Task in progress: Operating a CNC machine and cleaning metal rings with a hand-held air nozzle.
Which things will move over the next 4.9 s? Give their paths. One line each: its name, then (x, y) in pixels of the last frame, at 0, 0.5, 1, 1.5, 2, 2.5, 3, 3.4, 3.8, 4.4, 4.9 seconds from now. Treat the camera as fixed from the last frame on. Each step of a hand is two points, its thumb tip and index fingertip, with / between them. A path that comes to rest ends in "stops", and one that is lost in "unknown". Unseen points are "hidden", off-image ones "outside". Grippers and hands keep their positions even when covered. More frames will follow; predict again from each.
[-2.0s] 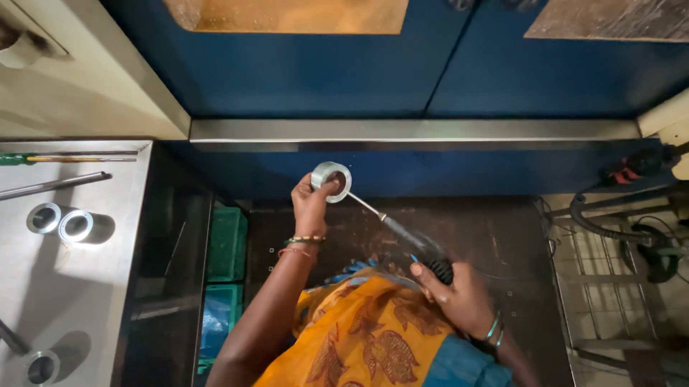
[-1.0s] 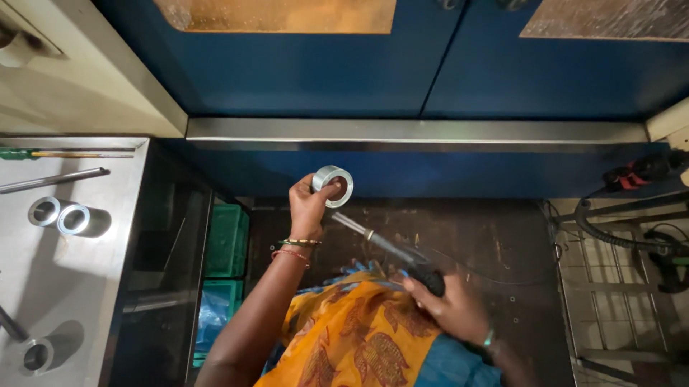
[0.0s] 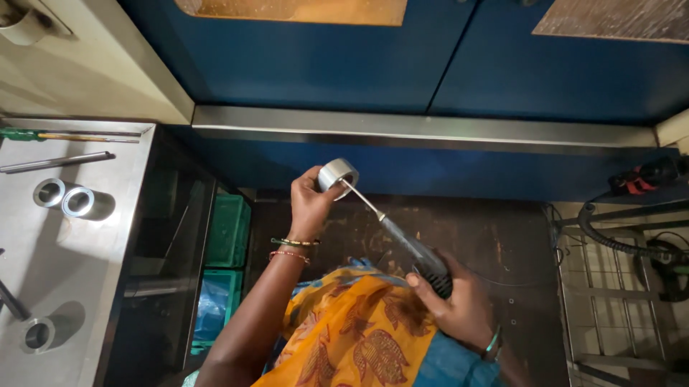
black air blow gun with metal nozzle: (412, 248) (405, 250) (411, 246) (403, 248) (395, 249) (399, 250) (392, 254) (399, 252) (402, 251) (407, 248) (410, 247)
shiny metal ring: (339, 177) (332, 172) (328, 175) (323, 173) (318, 173) (310, 173) (319, 170) (329, 173) (330, 172) (317, 168) (321, 170)
left hand: (344, 183)/(339, 174) (336, 175)/(332, 165) (330, 175)/(327, 166) (327, 174)/(324, 165) (321, 171)/(317, 163) (316, 177)/(312, 165) (321, 171)/(317, 159) (336, 179)/(330, 170) (337, 179)/(331, 171) (319, 168)/(317, 156) (323, 172)/(321, 158)
right hand: (410, 277)/(424, 253) (403, 282)/(421, 249) (405, 274)/(422, 255) (407, 281)/(421, 293) (400, 280)/(407, 283) (400, 282)/(415, 253) (390, 288)/(407, 263) (400, 285)/(420, 258) (400, 284)/(418, 259) (405, 280)/(423, 258) (407, 278)/(426, 261)

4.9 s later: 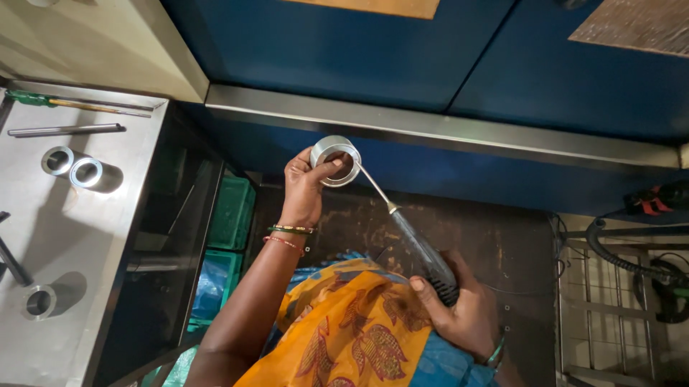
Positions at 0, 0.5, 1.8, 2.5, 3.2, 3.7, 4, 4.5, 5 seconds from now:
black air blow gun with metal nozzle: (420, 248) (418, 248) (409, 258) (418, 253) (419, 247) (425, 246) (423, 250) (410, 259) (434, 247)
shiny metal ring: (336, 161) (329, 156) (329, 150) (344, 159) (347, 153) (336, 152) (337, 154) (327, 153) (325, 158)
left hand: (338, 164)/(337, 149) (333, 157)/(328, 146) (333, 152)/(327, 141) (349, 166)/(344, 156) (355, 160)/(349, 149) (338, 155)/(333, 139) (338, 157)/(334, 142) (330, 153)/(324, 143) (330, 158)/(323, 148)
right hand: (415, 280)/(435, 264) (421, 283)/(429, 270) (406, 294)/(419, 273) (415, 289)/(428, 258) (415, 282)/(428, 258) (417, 278)/(436, 258) (417, 282)/(436, 262) (407, 298)/(420, 269) (431, 278)/(438, 262)

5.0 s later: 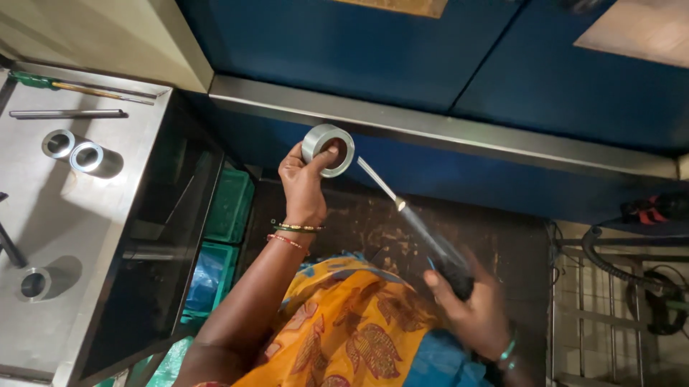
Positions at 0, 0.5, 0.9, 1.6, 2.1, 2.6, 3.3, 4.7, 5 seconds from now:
black air blow gun with metal nozzle: (433, 243) (467, 268) (414, 270) (422, 261) (440, 244) (416, 230) (319, 177) (316, 216) (330, 219)
shiny metal ring: (328, 151) (306, 189) (317, 202) (295, 197) (309, 183) (279, 174) (72, 295) (3, 309) (3, 309)
shiny metal ring: (87, 157) (87, 157) (87, 157) (87, 157) (87, 157) (87, 157) (87, 157) (89, 154) (82, 178)
left hand: (333, 151)/(326, 140) (334, 157)/(335, 154) (347, 174)/(358, 183) (326, 167)/(338, 172) (330, 169)/(317, 158) (297, 139)/(313, 145) (73, 293)/(92, 298) (111, 164)/(103, 170) (115, 187)/(114, 184)
right hand: (429, 274)/(437, 259) (481, 298)/(466, 287) (423, 309)/(419, 281) (436, 291)/(440, 305) (446, 275)/(447, 282) (423, 254)/(423, 242) (321, 191)/(328, 201) (314, 236)/(317, 252) (328, 242)/(330, 255)

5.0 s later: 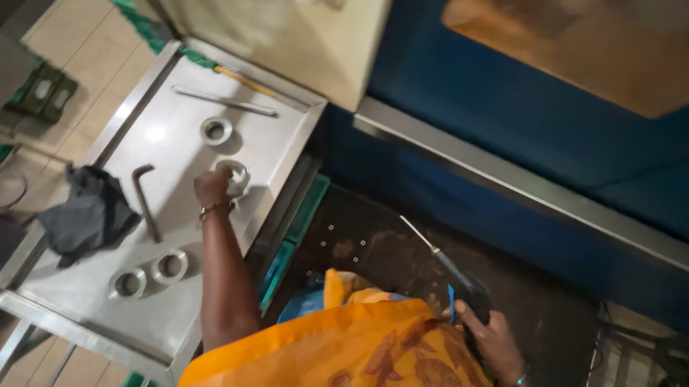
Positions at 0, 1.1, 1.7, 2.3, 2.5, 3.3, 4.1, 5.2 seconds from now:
black air blow gun with metal nozzle: (461, 281) (561, 328) (599, 339) (587, 337) (574, 347) (580, 353) (587, 362) outside
shiny metal ring: (231, 177) (524, 232) (567, 264) (563, 264) (556, 266) (569, 275) (579, 285) (635, 350)
left hand: (233, 180)/(231, 176) (488, 218)/(485, 207) (512, 240)/(511, 232) (511, 240)/(508, 233) (504, 238)/(502, 231) (508, 239)/(503, 228) (513, 252)/(505, 242) (532, 268)/(535, 262)
right hand: (459, 306)/(451, 316) (557, 353)/(549, 358) (593, 362)/(591, 354) (587, 367)/(570, 358) (581, 379)/(564, 377) outside/(580, 353) outside/(596, 362) outside

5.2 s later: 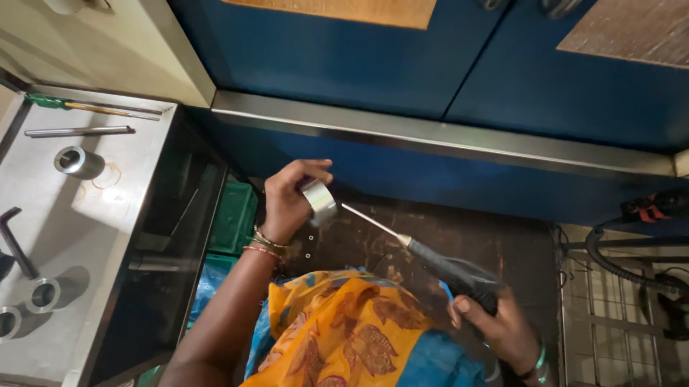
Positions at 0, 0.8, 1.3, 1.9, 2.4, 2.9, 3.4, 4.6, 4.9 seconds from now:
black air blow gun with metal nozzle: (449, 269) (411, 268) (417, 249) (415, 251) (411, 253) (407, 249) (401, 251) (405, 254) (406, 254)
shiny metal ring: (319, 201) (312, 206) (317, 206) (319, 200) (311, 198) (307, 175) (316, 180) (323, 177) (323, 182)
left hand: (328, 182)/(325, 174) (338, 179)/(345, 190) (343, 181)/(351, 189) (349, 179)/(360, 184) (341, 180)/(351, 180) (312, 178)/(306, 170) (318, 184)/(316, 172) (330, 184)/(325, 178) (326, 182)/(325, 175)
right hand: (457, 299)/(446, 291) (420, 303)/(419, 275) (425, 276)/(426, 288) (416, 280)/(423, 253) (414, 280)/(414, 268) (408, 275)/(417, 242) (401, 279)/(421, 247) (406, 284)/(421, 254) (402, 283)/(423, 255)

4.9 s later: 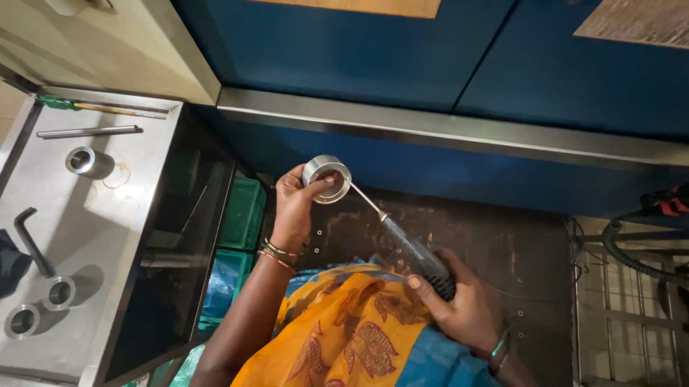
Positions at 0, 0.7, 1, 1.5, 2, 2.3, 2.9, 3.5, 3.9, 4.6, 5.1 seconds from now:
black air blow gun with metal nozzle: (413, 252) (406, 255) (408, 256) (405, 257) (417, 247) (423, 243) (416, 250) (425, 250) (423, 246) (431, 251) (429, 252)
shiny metal ring: (327, 178) (320, 178) (317, 179) (316, 171) (327, 168) (328, 169) (328, 162) (327, 160) (339, 162) (329, 160) (329, 168)
left hand: (331, 179)/(329, 171) (325, 178)/(322, 170) (323, 177)/(320, 170) (318, 170)/(315, 159) (334, 177)/(329, 166) (331, 171)/(329, 160) (329, 164)/(327, 153) (334, 163)/(328, 152) (348, 168)/(341, 159) (332, 162)/(329, 150) (334, 170)/(330, 159)
right hand: (409, 281)/(430, 252) (412, 286)/(417, 288) (415, 287)/(415, 275) (405, 289)/(417, 255) (417, 280)/(432, 252) (421, 274)/(452, 246) (417, 284)/(426, 256) (426, 283)/(433, 256) (426, 281)/(435, 254) (431, 286)/(456, 253) (429, 284)/(454, 255)

